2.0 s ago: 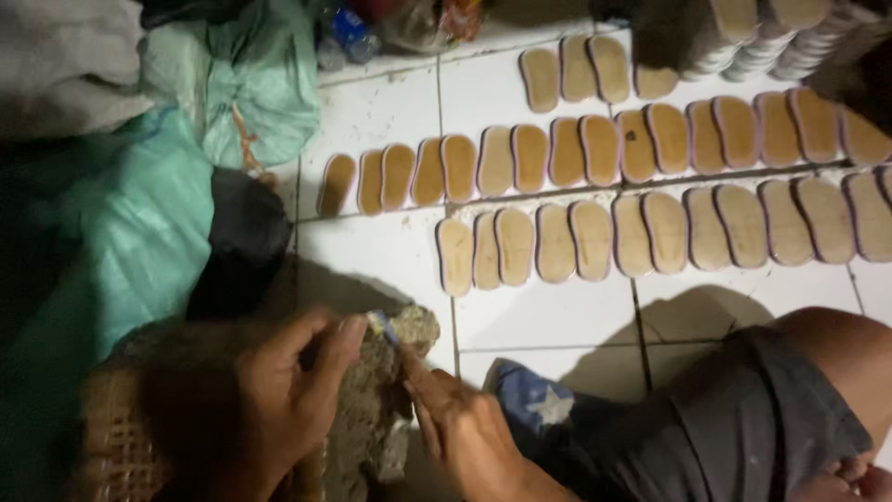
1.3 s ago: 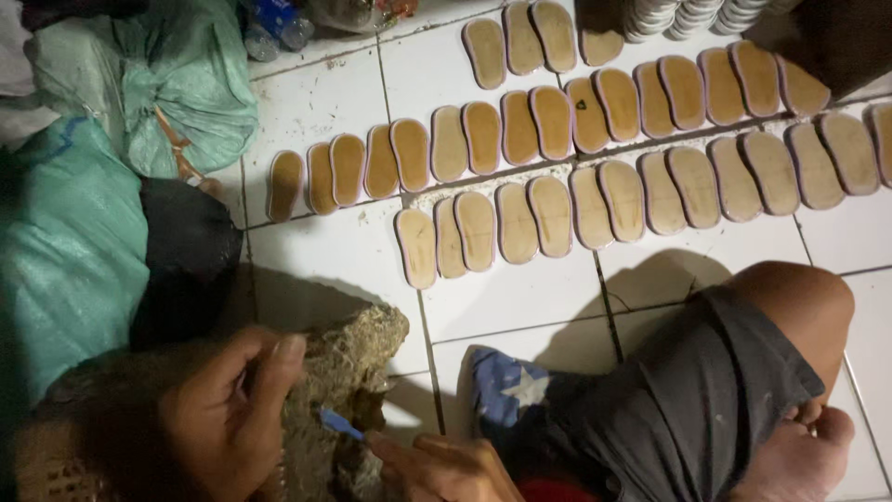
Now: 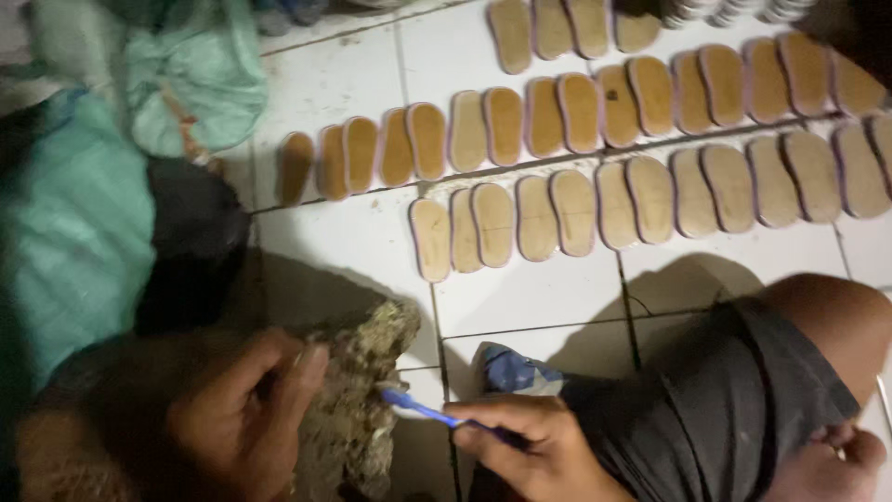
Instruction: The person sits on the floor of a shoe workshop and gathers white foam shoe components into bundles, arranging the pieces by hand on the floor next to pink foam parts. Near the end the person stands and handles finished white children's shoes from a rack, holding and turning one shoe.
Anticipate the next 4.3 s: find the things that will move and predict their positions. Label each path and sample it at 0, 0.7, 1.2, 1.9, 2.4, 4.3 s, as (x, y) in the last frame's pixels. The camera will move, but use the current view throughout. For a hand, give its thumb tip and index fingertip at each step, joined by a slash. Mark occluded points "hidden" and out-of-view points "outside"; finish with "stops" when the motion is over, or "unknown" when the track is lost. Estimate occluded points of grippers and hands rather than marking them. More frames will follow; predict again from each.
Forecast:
blue toothbrush: (443, 418) (369, 369) (449, 427) (378, 401) (495, 386) outside
left hand: (311, 355)/(306, 377) (281, 335)/(294, 364) (300, 336)/(301, 361) (307, 329)/(307, 360) (315, 334)/(300, 375) (656, 202)/(631, 201)
right hand: (475, 439)/(462, 415) (434, 448)/(406, 399) (512, 446)/(494, 435) (439, 466)/(407, 419) (529, 426)/(520, 380) outside

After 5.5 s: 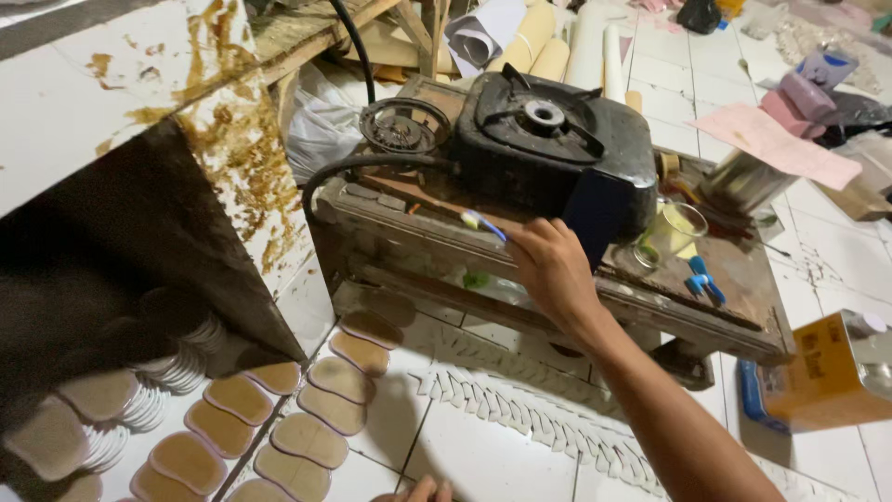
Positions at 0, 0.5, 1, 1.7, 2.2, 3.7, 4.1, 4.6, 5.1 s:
blue toothbrush: (499, 233) (489, 209) (506, 224) stops
bundle of white foam shoe pieces: (438, 371) (438, 371) (438, 371) (438, 371) (438, 371) (447, 382) (450, 384) (438, 381) (454, 383)
right hand: (512, 248)/(509, 238) (503, 220)/(505, 218) (505, 418)/(502, 410) outside outside outside outside outside outside

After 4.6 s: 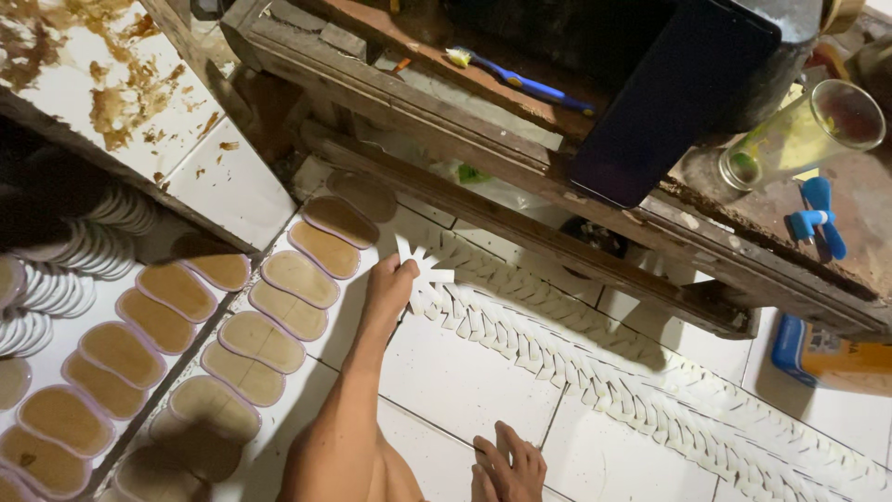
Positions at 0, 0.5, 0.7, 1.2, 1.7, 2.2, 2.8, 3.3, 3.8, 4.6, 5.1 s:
bundle of white foam shoe pieces: (422, 279) (441, 282) (440, 288) (434, 286) (437, 291) (422, 296) (446, 307) (392, 285) (451, 308) (450, 307) (464, 311)
left hand: (416, 265)/(416, 271) (446, 266)/(431, 256) (449, 279)/(424, 260) (431, 268)/(425, 273) (422, 276)/(424, 288) (409, 292)/(418, 294) (440, 304)/(432, 289) (393, 283)/(402, 285) (448, 298)/(447, 288) (442, 306)/(448, 301) (446, 302)/(455, 299)
right hand: (472, 464)/(474, 429) (474, 444)/(476, 427) (477, 450)/(478, 432) (483, 328)/(499, 292) (474, 300)/(480, 283) (466, 292)/(464, 291) (485, 308)/(472, 296) (490, 304)/(485, 293) (496, 302)/(487, 290) (499, 321)/(523, 306) (504, 310)/(497, 310)

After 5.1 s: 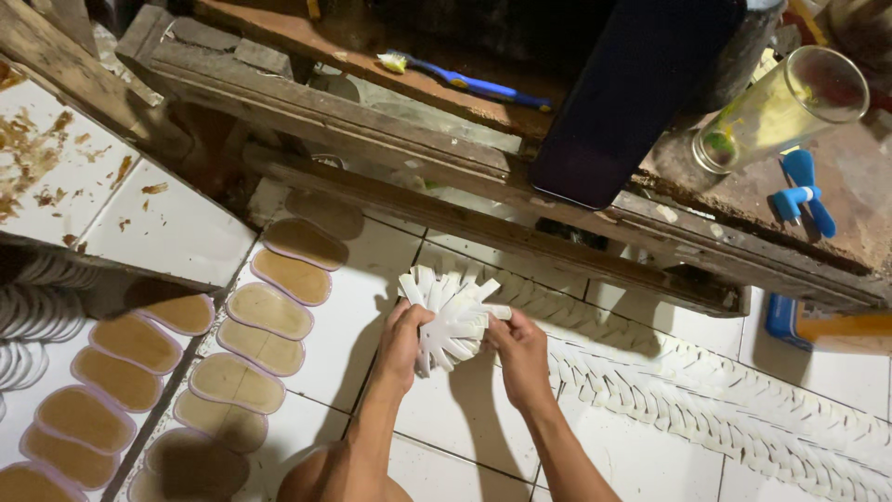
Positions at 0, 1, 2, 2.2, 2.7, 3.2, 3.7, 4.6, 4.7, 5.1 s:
bundle of white foam shoe pieces: (447, 318) (434, 306) (444, 321) (456, 327) (447, 326) (464, 335) (475, 332) (475, 338) (471, 339) (441, 315)
left hand: (426, 315)/(435, 310) (423, 303)/(443, 298) (431, 316)/(439, 289) (442, 322)/(451, 311) (432, 318)/(440, 313) (453, 320)/(459, 317) (464, 321)/(473, 318) (471, 332)/(475, 323) (463, 335)/(468, 327) (435, 322)/(446, 306)
right hand: (487, 317)/(479, 317) (576, 321)/(561, 322) (525, 333)/(547, 309) (517, 331)/(538, 315) (508, 316)/(511, 309) (513, 345)/(509, 328) (522, 345)/(520, 328) (534, 338)/(544, 319) (524, 334)/(547, 323) (520, 333)/(532, 325)

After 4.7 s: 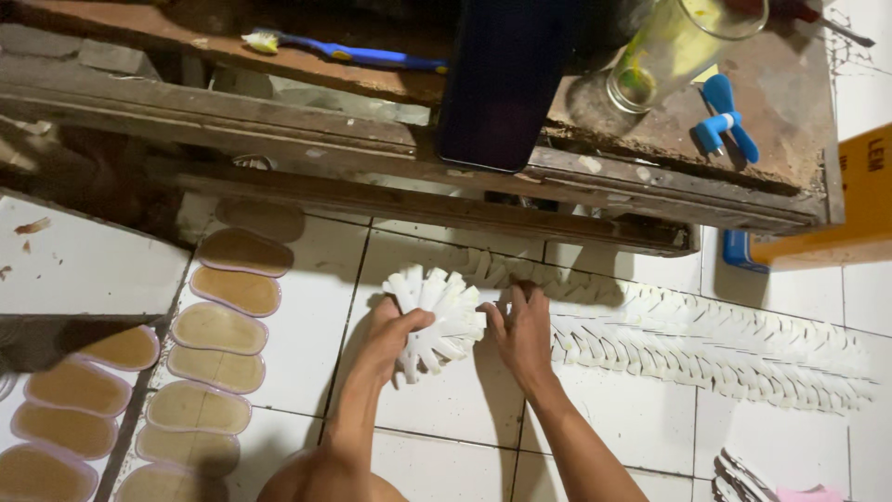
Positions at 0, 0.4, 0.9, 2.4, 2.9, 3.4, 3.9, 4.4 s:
bundle of white foam shoe pieces: (433, 319) (396, 301) (451, 316) (451, 313) (443, 319) (445, 316) (436, 315) (422, 309)
left hand: (425, 317)/(429, 307) (389, 309)/(401, 291) (442, 310)/(453, 311) (437, 303)/(459, 297) (434, 309)/(449, 307) (438, 309)/(452, 317) (429, 306)/(437, 310) (412, 306)/(438, 306)
right hand: (486, 305)/(508, 290) (482, 304)/(494, 294) (500, 311)/(490, 296) (499, 309)/(487, 302) (499, 316)/(528, 292) (497, 299)/(501, 297) (517, 302)/(512, 297) (514, 306)/(516, 301)

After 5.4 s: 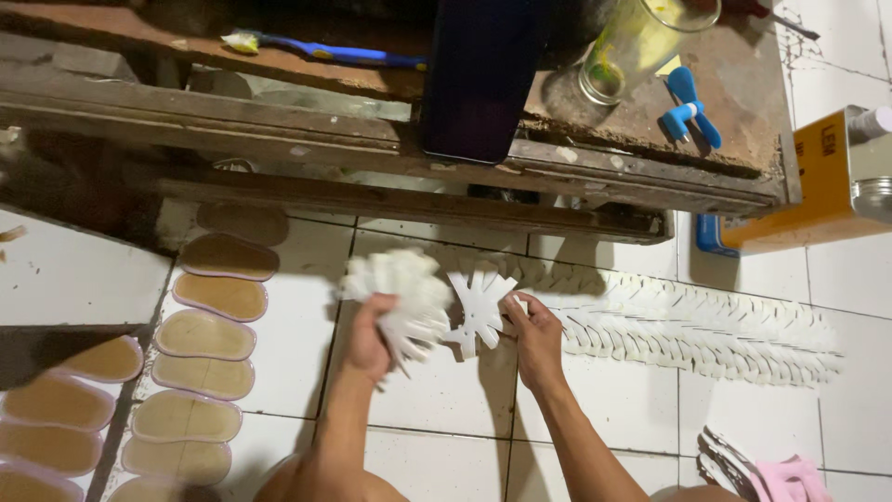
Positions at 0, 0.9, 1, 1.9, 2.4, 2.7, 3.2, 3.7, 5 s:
bundle of white foam shoe pieces: (399, 303) (417, 312) (408, 304) (419, 303) (450, 317) (454, 314) (419, 300) (436, 306) (448, 322)
left hand: (398, 297)/(414, 291) (421, 306)/(425, 300) (404, 299)/(415, 296) (405, 308)/(417, 295) (446, 320)/(454, 305) (448, 319)/(457, 304) (411, 296)/(428, 287) (422, 303)/(439, 286) (441, 322)/(452, 306)
right hand: (510, 300)/(503, 296) (508, 295)/(491, 292) (514, 296)/(499, 293) (498, 311)/(512, 281) (505, 300)/(500, 296) (509, 302)/(503, 302) (492, 304)/(478, 302) (493, 321)/(481, 315) (514, 307)/(528, 304)

